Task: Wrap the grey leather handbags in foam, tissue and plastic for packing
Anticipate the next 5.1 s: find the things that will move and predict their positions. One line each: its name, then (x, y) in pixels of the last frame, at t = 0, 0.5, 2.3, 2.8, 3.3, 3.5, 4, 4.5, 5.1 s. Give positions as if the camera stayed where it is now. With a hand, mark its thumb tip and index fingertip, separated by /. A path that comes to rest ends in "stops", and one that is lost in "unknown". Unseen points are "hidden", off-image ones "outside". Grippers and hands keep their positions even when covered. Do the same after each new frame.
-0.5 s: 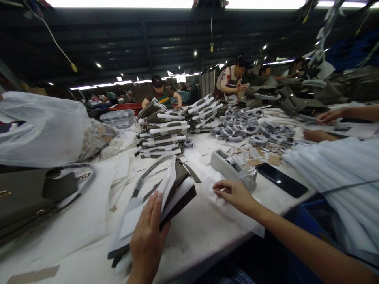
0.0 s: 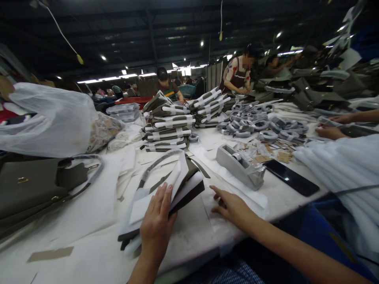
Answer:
grey leather handbag with white foam padding: (163, 199) (163, 197) (168, 198) (176, 212) (178, 217) (178, 216) (176, 210) (173, 203) (174, 202)
translucent white tissue strip: (217, 213) (218, 212) hidden (190, 191) (183, 183) (181, 181) (173, 176) (178, 181) (172, 182)
left hand: (168, 207)/(170, 187) (168, 207)/(169, 187) (176, 207)/(185, 190) (191, 222)/(199, 207) (197, 230)/(204, 215) (195, 227)/(202, 214) (191, 223)/(198, 209) (186, 213)/(194, 200) (186, 213)/(194, 201)
right hand: (215, 206)/(209, 188) (215, 183)/(214, 185) unknown

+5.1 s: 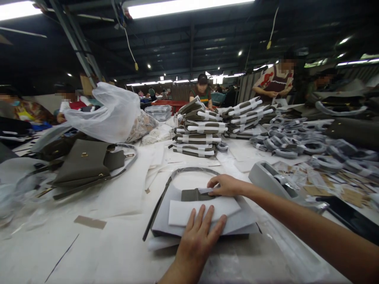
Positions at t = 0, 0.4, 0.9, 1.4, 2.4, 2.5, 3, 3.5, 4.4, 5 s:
translucent white tissue strip: (208, 191) (207, 189) (209, 181) (213, 195) (233, 212) (236, 217) (240, 238) (239, 235) (239, 234) (230, 220)
left hand: (213, 228)/(224, 217) (214, 228)/(224, 218) (214, 229)/(224, 218) (213, 228)/(224, 218) (215, 230)/(223, 216) (214, 230)/(222, 216) (213, 232)/(228, 219) (218, 234)/(228, 222) (218, 234)/(228, 223) (208, 232)/(227, 217)
right hand: (210, 194)/(209, 190) (205, 189)/(212, 194) (205, 182)/(207, 181) (205, 189)/(210, 189) (243, 218)/(226, 211) (245, 224)/(227, 217) (252, 245)/(235, 237) (209, 199)/(202, 191) (219, 200)/(222, 205) (245, 236)/(231, 228)

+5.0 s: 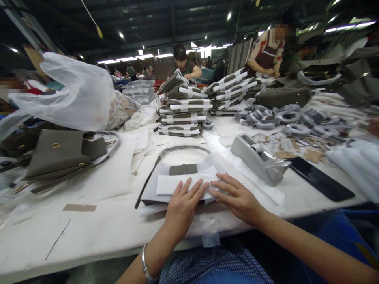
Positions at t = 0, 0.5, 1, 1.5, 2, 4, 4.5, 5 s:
translucent white tissue strip: (210, 186) (211, 197) (212, 198) (211, 194) (210, 197) (213, 189) stops
left hand: (192, 199)/(207, 184) (194, 199)/(208, 186) (194, 200)/(207, 186) (194, 206)/(207, 184) (202, 199)/(207, 184) stops
right hand: (222, 196)/(210, 192) (236, 224)/(224, 216) (223, 206)/(212, 202) (220, 202)/(210, 201) (225, 214)/(213, 207) (202, 165)/(202, 169) (209, 163)/(201, 168) (215, 170)/(203, 174)

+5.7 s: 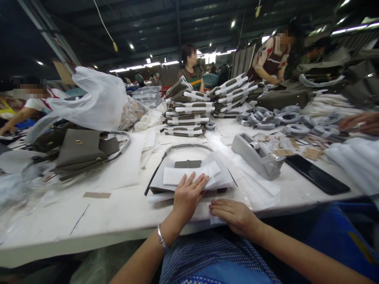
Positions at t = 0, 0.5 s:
right hand: (225, 214)/(210, 213) (229, 230)/(212, 229)

